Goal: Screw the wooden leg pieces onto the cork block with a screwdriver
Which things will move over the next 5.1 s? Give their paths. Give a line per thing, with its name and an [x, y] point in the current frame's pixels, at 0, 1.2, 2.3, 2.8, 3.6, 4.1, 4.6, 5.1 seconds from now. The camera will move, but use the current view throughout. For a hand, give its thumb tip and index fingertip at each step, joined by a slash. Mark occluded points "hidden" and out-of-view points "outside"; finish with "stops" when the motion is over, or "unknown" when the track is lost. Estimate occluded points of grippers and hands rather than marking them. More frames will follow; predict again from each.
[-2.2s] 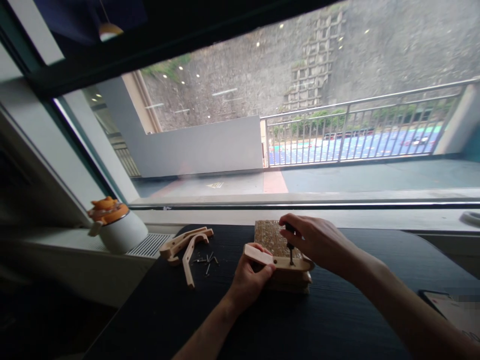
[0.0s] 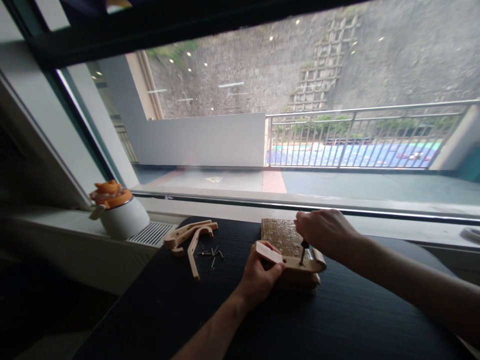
brown cork block: [286, 246] [295, 248] [252, 217] [253, 217] [258, 219] stops
curved wooden leg piece: [289, 262] [297, 263] [265, 243] [265, 242] [269, 246] stops
black-handled screwdriver: [305, 245] [325, 260] [295, 251] [295, 251] [297, 255] stops
left hand: [282, 265]/[274, 251] [288, 270]/[282, 255] [254, 249]/[252, 237] [254, 249]/[252, 241] [258, 252]/[256, 242] [262, 242]/[257, 236] stops
right hand: [299, 222]/[304, 229] [323, 249]/[331, 263] [305, 260]/[298, 253] [301, 254]/[297, 253] [301, 256]/[298, 259] [307, 260]/[299, 256] [303, 257]/[298, 256] [307, 260]/[300, 258]

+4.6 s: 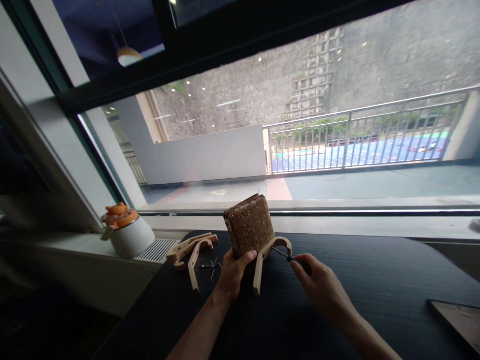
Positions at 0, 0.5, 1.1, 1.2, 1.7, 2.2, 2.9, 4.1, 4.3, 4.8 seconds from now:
right hand: [295, 261]/[292, 262] [298, 264]/[293, 263] [299, 266]/[294, 255] [300, 263]/[293, 258] [295, 260]/[294, 262] [301, 262]/[295, 259] [303, 266]/[296, 255] [301, 261]/[293, 257] [299, 258]/[296, 257] [306, 263]/[297, 250]

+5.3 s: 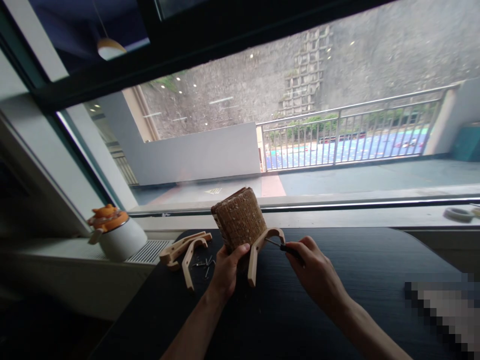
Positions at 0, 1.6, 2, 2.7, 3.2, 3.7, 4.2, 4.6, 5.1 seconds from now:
brown cork block: [239, 220] hidden [241, 223] [247, 223] [249, 235] [249, 251] [249, 251] [250, 251] [253, 250]
curved wooden leg piece: [258, 243] hidden [259, 245] [279, 240] [278, 247] [278, 240] [279, 244] [282, 247] [285, 249]
black-handled screwdriver: [287, 248] [284, 250] [286, 254] [288, 240] [295, 239] [300, 237] [300, 240] [299, 240] [306, 243]
right hand: [290, 251]/[285, 246] [291, 256]/[282, 248] [288, 255]/[284, 257] [289, 244]/[283, 240] [295, 243]/[288, 242] [298, 242]/[295, 237] [302, 245]/[297, 237] [308, 245]/[297, 234] [305, 243]/[305, 243]

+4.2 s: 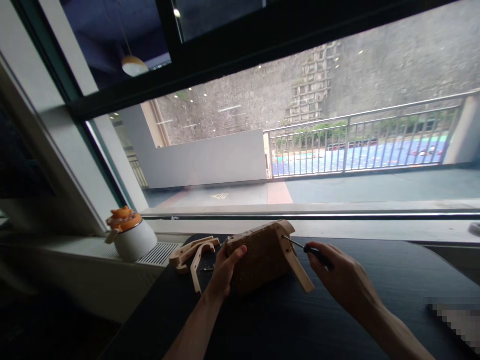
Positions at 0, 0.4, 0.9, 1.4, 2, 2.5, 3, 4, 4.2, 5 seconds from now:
left hand: [244, 246]/[242, 237] [248, 249]/[245, 237] [251, 252]/[247, 237] [248, 250]/[246, 238] [250, 253]/[248, 240] [247, 250]/[244, 230] [272, 243]/[267, 228] [271, 241]/[266, 227] stops
right hand: [312, 255]/[308, 247] [319, 255]/[308, 243] [316, 253]/[315, 253] [315, 256]/[311, 247] [319, 257]/[317, 248] [318, 255]/[317, 249] [312, 260]/[307, 253] [314, 259]/[312, 249] stops

